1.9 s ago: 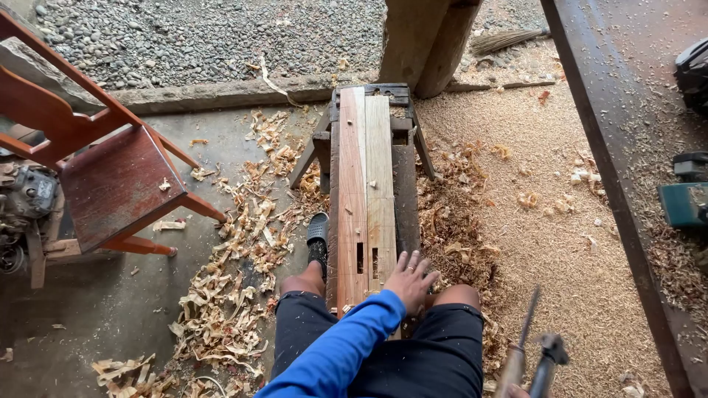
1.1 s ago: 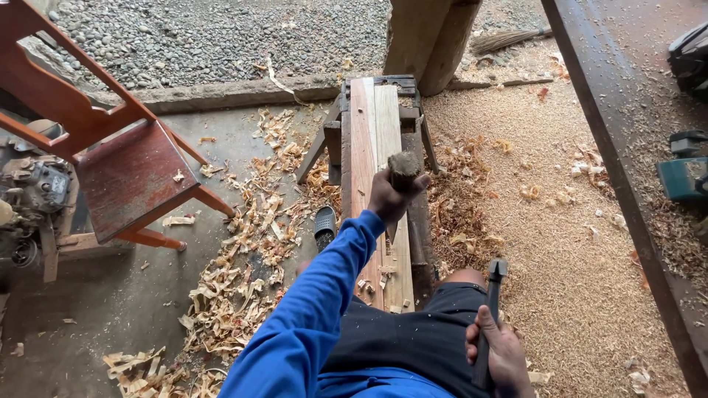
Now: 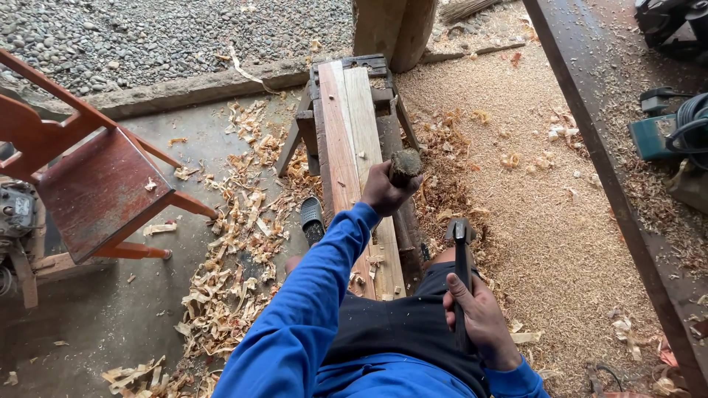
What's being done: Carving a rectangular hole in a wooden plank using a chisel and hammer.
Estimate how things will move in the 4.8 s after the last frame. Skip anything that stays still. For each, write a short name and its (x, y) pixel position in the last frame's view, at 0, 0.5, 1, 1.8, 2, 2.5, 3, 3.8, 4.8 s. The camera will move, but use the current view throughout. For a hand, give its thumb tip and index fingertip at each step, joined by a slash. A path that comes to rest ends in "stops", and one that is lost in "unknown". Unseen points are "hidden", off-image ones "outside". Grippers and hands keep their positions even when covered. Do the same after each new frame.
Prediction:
black claw hammer: (462, 271) (458, 251) (438, 186) (481, 143) (648, 155) (472, 264) (618, 115) (418, 217) (463, 300)
wide chisel with wooden handle: (398, 181) (404, 188) (399, 191) (386, 196) (386, 193) (377, 166) (369, 196) (375, 194) (389, 195)
left hand: (422, 179)/(416, 173) (423, 192)/(419, 184) (418, 193)/(413, 189) (407, 195)/(400, 194) (408, 194)/(401, 192) (398, 154)/(392, 149) (389, 191)/(385, 188) (393, 175)/(388, 181) (411, 193)/(406, 188)
right hand: (453, 277)/(448, 287) (450, 261)/(447, 268) (447, 209)/(450, 202) (477, 188)/(481, 182) (490, 186)/(486, 189) (457, 275)/(454, 278) (505, 201)/(496, 183) (414, 238)/(427, 238) (452, 307)/(453, 324)

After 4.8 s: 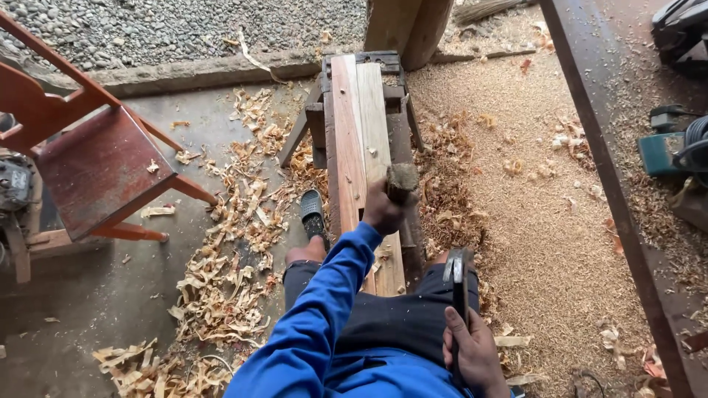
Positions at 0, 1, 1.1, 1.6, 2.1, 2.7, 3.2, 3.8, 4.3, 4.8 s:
black claw hammer: (460, 303) (496, 232) (468, 224) (462, 207) (448, 208) (623, 169) (456, 258) (474, 306) (456, 302) (450, 295)
wide chisel with wooden handle: (395, 195) (403, 203) (403, 203) (391, 188) (400, 209) (389, 200) (388, 165) (365, 189) (357, 204) (356, 210)
left hand: (418, 194)/(412, 189) (420, 205)/(414, 200) (421, 207)/(413, 201) (411, 186)/(405, 188) (419, 208)/(415, 196) (412, 207)/(404, 203) (409, 154)/(401, 152) (392, 183)/(383, 173) (379, 185)/(373, 192) (379, 193)/(373, 199)
right hand: (449, 309)/(449, 326) (474, 249)/(467, 252) (450, 237)/(448, 240) (448, 225)/(445, 228) (447, 223)/(454, 222) (543, 239)/(509, 242) (447, 280)/(446, 286) (468, 312)/(461, 327) (446, 310)/(442, 326) (442, 303)/(437, 317)

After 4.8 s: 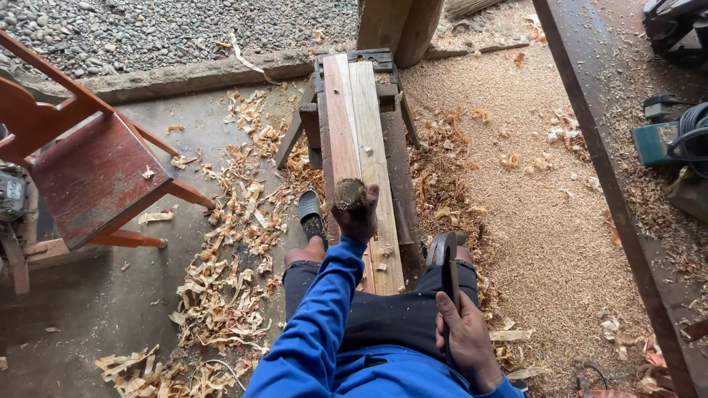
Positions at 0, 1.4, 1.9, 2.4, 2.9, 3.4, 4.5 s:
black claw hammer: (450, 285) (442, 166) (409, 181) (417, 178) (405, 171) (465, 279) (457, 289)
wide chisel with wooden handle: (353, 206) (371, 189) (377, 183) (383, 184) (382, 179) (333, 191) (353, 209)
left hand: (376, 188)/(369, 194) (392, 181)/(377, 169) (401, 179)/(394, 172) (399, 176)/(393, 170) (398, 171)/(393, 165) (346, 177)/(338, 177) (375, 201)/(381, 197)
right hand: (443, 294)/(438, 309) (413, 210)/(429, 181) (415, 203)/(425, 196) (420, 200)/(431, 193) (438, 199)/(447, 192) (457, 290)/(457, 306) (451, 298)/(448, 314)

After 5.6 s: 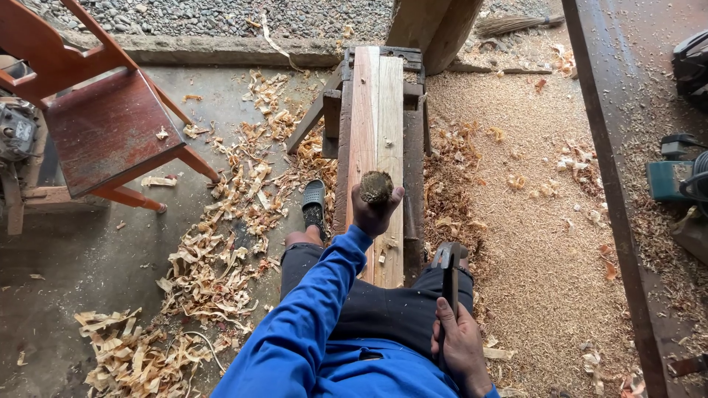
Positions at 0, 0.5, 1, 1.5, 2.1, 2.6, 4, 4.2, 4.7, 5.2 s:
black claw hammer: (449, 295) (474, 237) (428, 193) (427, 203) (429, 206) (493, 257) (450, 210) (422, 208) (425, 197) (419, 202)
wide chisel with wooden handle: (376, 198) (379, 195) (388, 200) (396, 201) (398, 199) (338, 199) (370, 198) (375, 199) (393, 192) (391, 194)
left hand: (402, 193)/(391, 191) (405, 192)/(390, 185) (410, 193)/(402, 187) (419, 192)/(411, 188) (415, 187)/(412, 171) (335, 185)/(339, 188) (393, 195)/(388, 195) (402, 196)/(392, 180) (415, 188)/(408, 182) (411, 188)/(405, 173)
right hand: (442, 300)/(437, 317) (466, 258)/(460, 262) (431, 218)/(445, 216) (429, 227)/(447, 224) (432, 226)/(446, 223) (484, 283)/(483, 295) (444, 228)/(449, 216) (428, 229)/(437, 218) (444, 223)/(447, 212) (431, 228)/(443, 223)

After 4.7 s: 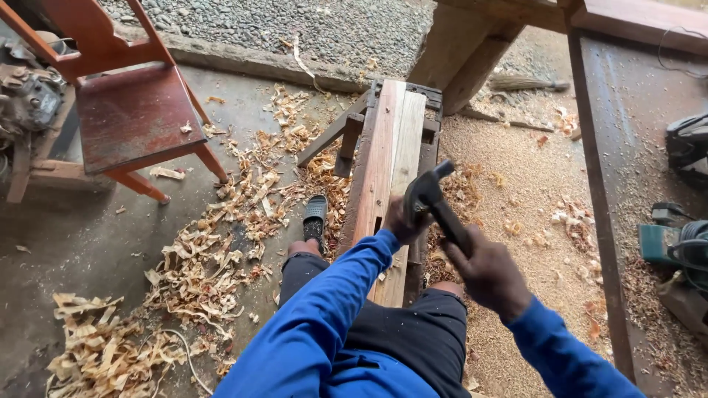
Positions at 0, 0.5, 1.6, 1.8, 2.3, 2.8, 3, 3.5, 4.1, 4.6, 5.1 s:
black claw hammer: (448, 222) (443, 226) (459, 338) (461, 341) (462, 338) outside (457, 225) (487, 207) (472, 334) (460, 329) (455, 317)
wide chisel with wooden handle: (414, 214) (412, 215) (417, 192) (411, 189) (415, 205) (415, 211) (412, 206) (416, 208) (416, 227) (417, 222) (422, 221)
left hand: (436, 214)/(428, 207) (432, 213)/(428, 199) (439, 198)/(430, 165) (450, 192)/(440, 178) (446, 204)/(439, 197) (440, 214)/(436, 206) (434, 210)/(430, 204) (438, 216)/(435, 206) (442, 218)/(438, 205) (441, 227)/(440, 215) (444, 228)/(443, 215)
right hand: (464, 249)/(466, 240) (452, 252)/(462, 249) (452, 346)/(445, 361) (453, 349)/(446, 364) (453, 346)/(446, 364) (660, 257)/(605, 248) (467, 237)/(468, 240) (467, 241)/(477, 247) (469, 339)/(455, 354) (457, 342)/(444, 358) (454, 330)/(440, 345)

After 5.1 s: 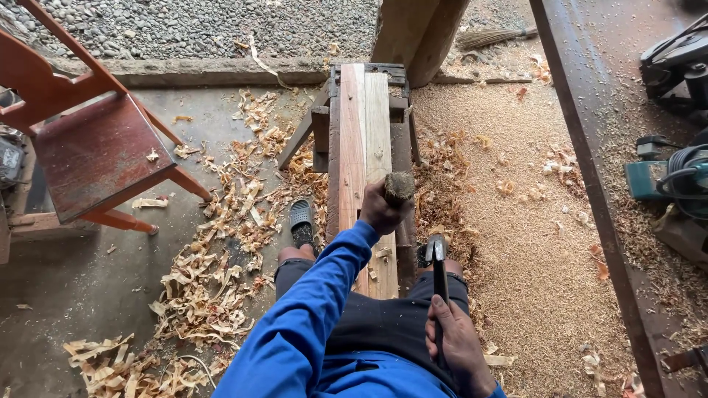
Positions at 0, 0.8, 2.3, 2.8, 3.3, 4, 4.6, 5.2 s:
black claw hammer: (439, 285) (418, 190) hidden hidden (447, 305) (458, 286) (468, 293) (413, 310)
wide chisel with wooden handle: (394, 197) (389, 197) (434, 138) (405, 119) (402, 131) stops
narrow chisel with wooden handle: (405, 247) (405, 247) (405, 247) (405, 247) (402, 237) (366, 216) (384, 270) (386, 260)
left hand: (412, 200)/(409, 187) (408, 200)/(400, 194) (450, 164)/(456, 163) (422, 174)/(437, 150) (411, 242)/(409, 232) (363, 219)/(365, 204) (394, 306)/(397, 290) (407, 278)/(399, 274)
right hand: (439, 297)/(430, 315) (427, 210)/(432, 206) unknown

